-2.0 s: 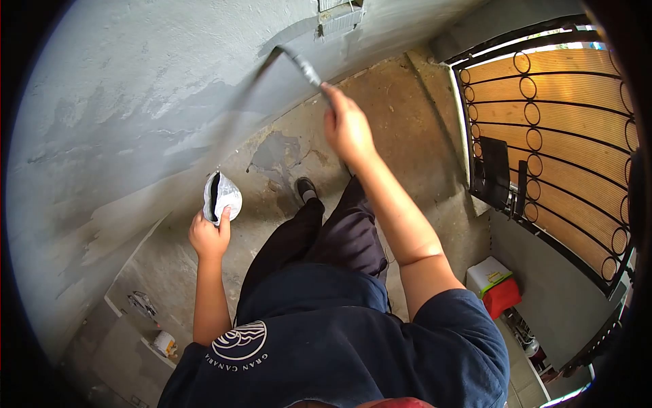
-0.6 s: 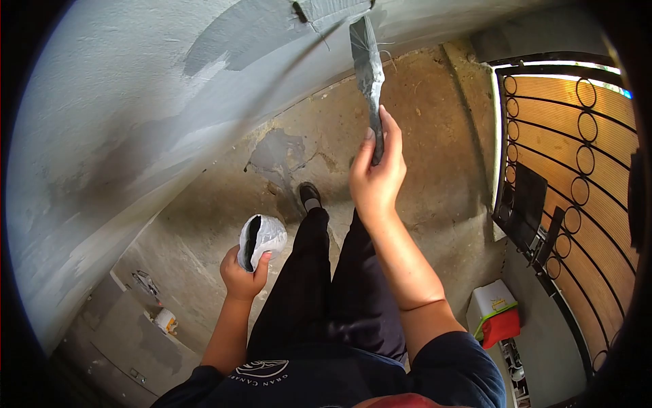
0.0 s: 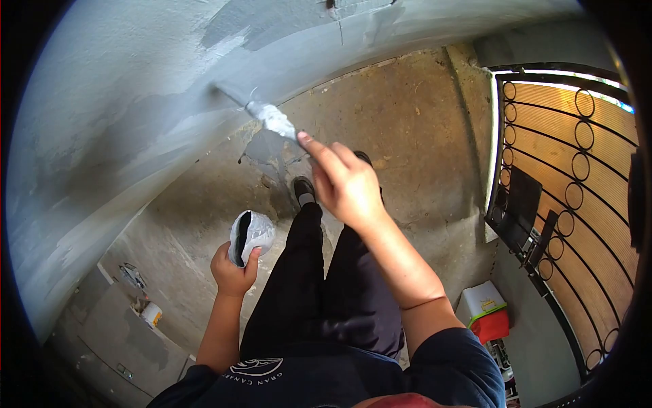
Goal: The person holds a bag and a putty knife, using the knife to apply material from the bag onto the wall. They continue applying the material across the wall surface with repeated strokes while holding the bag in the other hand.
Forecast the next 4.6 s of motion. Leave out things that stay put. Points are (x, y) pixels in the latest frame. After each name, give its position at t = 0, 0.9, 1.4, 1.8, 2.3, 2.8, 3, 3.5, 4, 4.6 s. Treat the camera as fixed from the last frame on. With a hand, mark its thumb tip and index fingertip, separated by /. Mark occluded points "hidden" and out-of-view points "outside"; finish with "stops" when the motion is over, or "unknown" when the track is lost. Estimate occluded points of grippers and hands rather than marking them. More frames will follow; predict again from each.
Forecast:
gray paint-coated brush: (271, 118) (302, 108) (427, 59) (272, 104) (345, 82) (223, 135) (306, 88) (198, 153) (304, 92) (245, 123)
white plastic bag of paint: (252, 237) (258, 238) (260, 236) (257, 239) (239, 245) (220, 249) stops
left hand: (259, 250)/(244, 244) (265, 252)/(249, 249) (268, 250)/(252, 250) (263, 251)/(247, 252) (244, 255)/(230, 257) (226, 259)/(214, 261) (228, 260)/(216, 263) (226, 262)/(215, 263) (227, 262)/(216, 265) (231, 259)/(219, 261)
right hand: (322, 162)/(312, 129) (342, 151)/(333, 119) (421, 103)/(432, 83) (304, 148)/(297, 117) (339, 132)/(351, 108) (260, 176)/(243, 149) (313, 148)/(318, 121) (238, 193)/(217, 165) (297, 154)/(306, 129) (280, 160)/(266, 135)

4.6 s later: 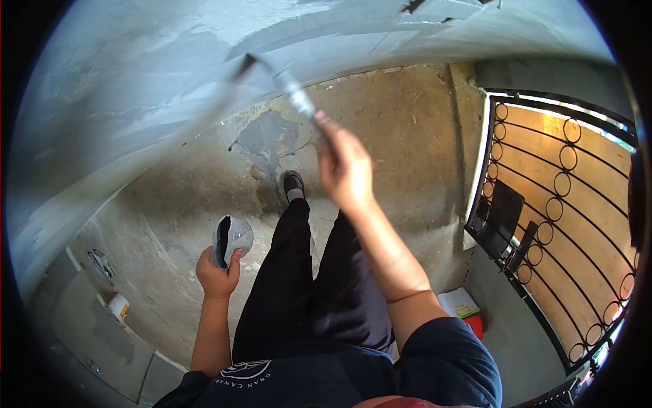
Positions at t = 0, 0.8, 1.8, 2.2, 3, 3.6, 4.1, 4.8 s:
gray paint-coated brush: (298, 99) (356, 89) (368, 85) (435, 75) (429, 75) (388, 79) (372, 79) (397, 75)
white plastic bag of paint: (232, 240) (295, 218) (310, 210) (296, 215) (279, 224) (302, 216) (322, 211) (303, 215)
left hand: (240, 250)/(224, 252) (301, 232)/(281, 229) (317, 223)/(296, 219) (302, 227)/(283, 225) (287, 235)/(269, 234) (310, 228)/(292, 223) (329, 223)/(312, 215) (310, 226)/(292, 223)
right hand: (327, 145)/(323, 115) (374, 133)/(374, 107) (388, 123)/(387, 100) (423, 105)/(432, 91) (423, 104)/(430, 92) (395, 109)/(398, 92) (376, 111)/(381, 94) (392, 102)/(399, 89)

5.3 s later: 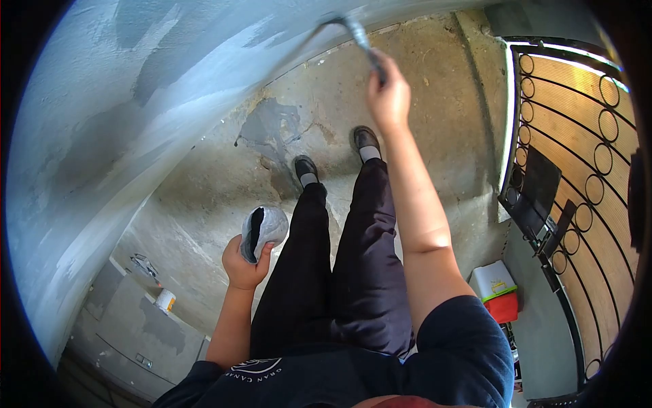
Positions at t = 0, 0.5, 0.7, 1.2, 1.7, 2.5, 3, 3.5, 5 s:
gray paint-coated brush: (361, 38) (319, 61) (321, 63) (382, 32) (387, 36) (412, 36) (366, 46) (365, 49) (538, 342)
white plastic bag of paint: (264, 232) (272, 228) (277, 224) (306, 204) (337, 185) (350, 174) (355, 175) (355, 181) (233, 366)
left hand: (271, 243)/(256, 240) (278, 239)/(262, 237) (284, 236)/(267, 233) (313, 217)/(295, 212) (343, 200)/(328, 186) (356, 189)/(340, 173) (363, 190)/(344, 174) (363, 197)/(346, 182) (241, 374)/(235, 367)
right hand: (373, 73)/(374, 55) (333, 92)/(333, 73) (343, 94)/(336, 78) (376, 59)/(385, 45) (389, 64)/(392, 50) (405, 61)/(409, 48) (383, 81)/(379, 64) (378, 82)/(378, 65) (517, 353)/(530, 352)

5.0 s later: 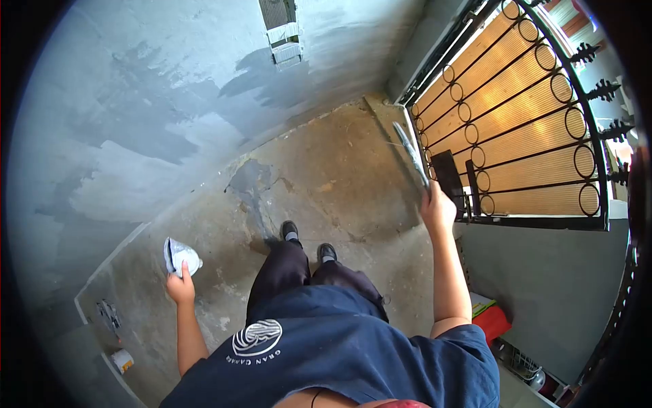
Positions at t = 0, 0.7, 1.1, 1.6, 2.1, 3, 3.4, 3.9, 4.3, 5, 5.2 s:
gray paint-coated brush: (413, 155) (458, 189) (442, 210) (419, 288) (424, 266) (415, 260) (413, 260) (421, 265) (414, 263) (368, 204) (399, 246)
white plastic bag of paint: (181, 257) (181, 253) (191, 262) (205, 302) (202, 307) (216, 329) (218, 328) (220, 324) (220, 328) (210, 340) (192, 322)
left hand: (185, 262)/(180, 273) (185, 259)/(180, 265) (197, 268)/(191, 272) (205, 300)/(204, 305) (200, 305)/(203, 315) (214, 326)/(218, 334) (216, 326)/(220, 332) (219, 323)/(222, 330) (220, 326)/(223, 332) (208, 337)/(209, 342) (191, 320)/(193, 328)
right hand: (425, 193)/(431, 181) (456, 219)/(456, 223) (440, 230)/(438, 235) (414, 286)/(407, 291) (418, 274)/(413, 283) (412, 268)/(409, 279) (411, 269)/(407, 281) (417, 273)/(415, 284) (410, 272)/(410, 282) (370, 222)/(373, 228) (395, 255)/(397, 263)

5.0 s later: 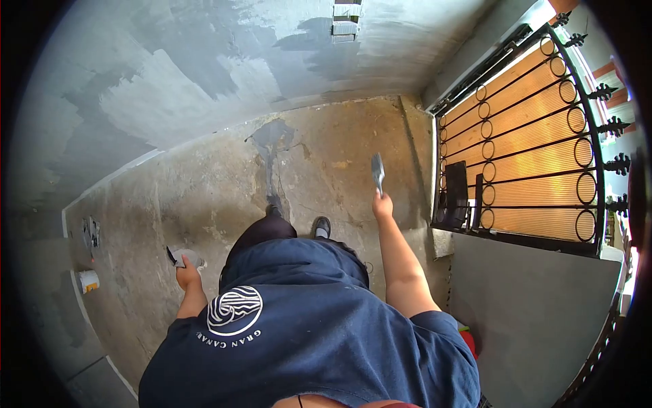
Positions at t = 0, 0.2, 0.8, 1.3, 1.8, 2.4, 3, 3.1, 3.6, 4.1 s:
gray paint-coated brush: (378, 173) (396, 227) (372, 233) (368, 254) (367, 147) (334, 120) (353, 80) (357, 74) (340, 72) (353, 68)
white plastic bag of paint: (184, 258) (174, 235) (165, 172) (174, 156) (196, 113) (234, 80) (284, 94) (288, 95) (295, 95) (296, 97)
left hand: (184, 253)/(182, 261) (174, 231)/(173, 242) (166, 172)/(163, 184) (175, 157)/(170, 169) (197, 112)/(191, 123) (232, 83)/(227, 85) (284, 97)/(280, 96) (289, 98)/(284, 96) (296, 97)/(291, 95) (296, 99)/(291, 97)
right hand: (376, 190)/(377, 199) (390, 233)/(389, 243) (368, 244)/(359, 250) (364, 259)/(355, 268) (366, 158)/(362, 166) (320, 129)/(320, 132) (347, 89)/(351, 89) (349, 81)/(353, 80) (343, 85)/(344, 78) (347, 78)/(352, 75)

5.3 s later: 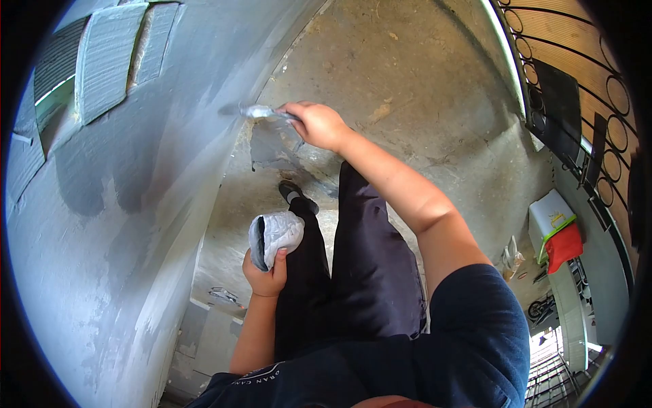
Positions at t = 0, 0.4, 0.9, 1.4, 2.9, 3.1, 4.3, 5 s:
gray paint-coated brush: (259, 111) (333, 13) (274, 76) (282, 47) (250, 113) (288, 57) (243, 119) (260, 103)
white plastic bag of paint: (275, 238) (275, 239) (279, 237) (278, 238) (275, 247) (258, 255) (265, 267) (254, 273)
left hand: (283, 248)/(274, 241) (282, 249)/(275, 244) (286, 249)/(277, 241) (286, 249)/(274, 242) (282, 259)/(268, 248) (266, 267)/(254, 256) (272, 278)/(261, 269) (261, 283)/(251, 276)
right hand: (293, 117)/(282, 106) (337, 31)/(338, 21) (301, 82)/(292, 73) (296, 62)/(295, 51) (277, 120)/(267, 109) (294, 81)/(291, 65) (274, 129)/(261, 119) (271, 130)/(268, 116)

